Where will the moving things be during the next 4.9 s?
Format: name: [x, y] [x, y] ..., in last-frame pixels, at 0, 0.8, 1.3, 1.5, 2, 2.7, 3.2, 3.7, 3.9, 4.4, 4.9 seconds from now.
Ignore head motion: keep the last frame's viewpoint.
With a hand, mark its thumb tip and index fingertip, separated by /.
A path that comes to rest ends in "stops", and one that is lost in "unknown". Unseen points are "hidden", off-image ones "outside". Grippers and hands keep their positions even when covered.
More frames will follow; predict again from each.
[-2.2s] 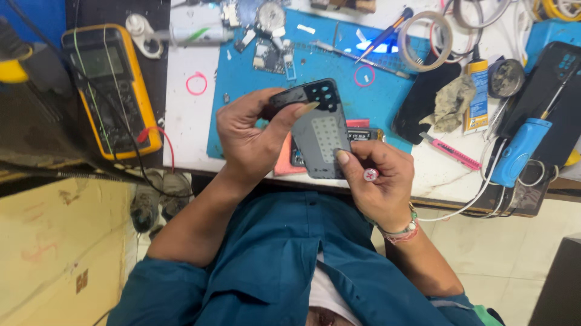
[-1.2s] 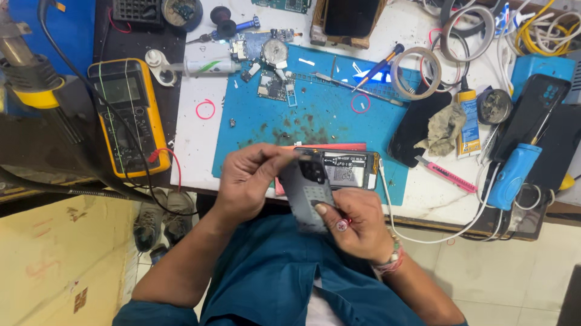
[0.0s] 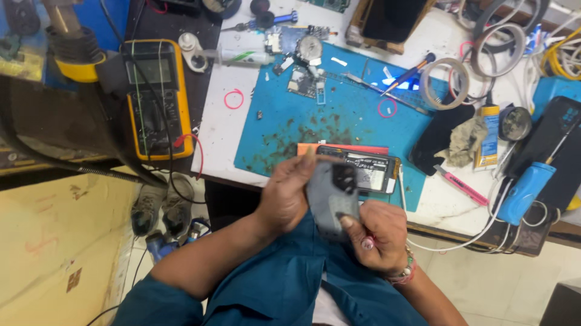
gray phone back cover: [333, 199] [460, 107] [452, 108] stops
red precision screwdriver: [369, 243] [478, 146] [458, 162] [419, 164] [404, 176] [375, 184] [353, 169] [361, 163] [359, 159] [356, 166] [363, 151]
left hand: [314, 162]/[339, 171] [333, 197]/[340, 198] [289, 148]/[281, 136] [269, 122]/[262, 107] [317, 190]/[295, 195] [273, 133]/[270, 126] [318, 174]/[323, 166] [327, 172]/[336, 165] [332, 168]/[336, 162] [324, 187]/[331, 181] [331, 161]/[331, 163]
right hand: [348, 217]/[361, 227] [465, 130]/[471, 125] [439, 153]/[433, 146] [402, 155]/[401, 153] [389, 169]/[385, 166] [361, 177]/[364, 172] [338, 170]/[326, 171] [341, 164]/[334, 168] [340, 165]/[331, 156] [339, 184]/[333, 185] [348, 165]/[339, 167]

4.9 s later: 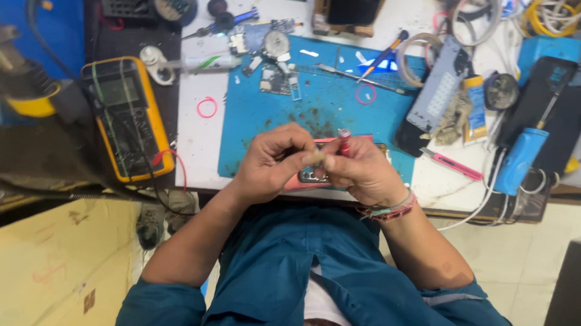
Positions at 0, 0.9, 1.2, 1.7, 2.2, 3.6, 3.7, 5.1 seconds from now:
red precision screwdriver: [345, 143] [355, 141] [355, 149] [336, 148] [365, 105] [384, 130] [377, 138] [342, 155]
left hand: [310, 159]/[311, 160] [313, 151]/[317, 147] [313, 152]/[317, 147] [308, 139]/[310, 134] [249, 122]/[254, 105] [324, 145]/[318, 139] [324, 144]/[319, 140] [318, 160]/[314, 152]
right hand: [330, 160]/[322, 162] [333, 153]/[323, 151] [330, 155]/[323, 151] [330, 146]/[331, 140] [362, 111]/[362, 101] [387, 133]/[420, 113] [383, 142]/[417, 123] [346, 161]/[361, 141]

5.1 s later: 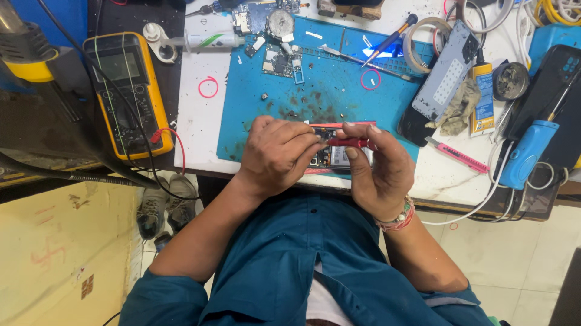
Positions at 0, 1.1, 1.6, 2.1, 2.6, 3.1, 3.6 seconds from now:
red precision screwdriver: [349, 142] [313, 171] hidden hidden hidden hidden hidden
left hand: [323, 148]/[319, 139] [315, 173]/[301, 117] [316, 171]/[302, 117] [314, 174]/[305, 120] stops
right hand: [352, 150]/[370, 127] [317, 175]/[321, 166] [322, 178]/[332, 173] [318, 180]/[332, 177] [311, 176]/[329, 175] [320, 184]/[331, 179] [320, 182]/[335, 179]

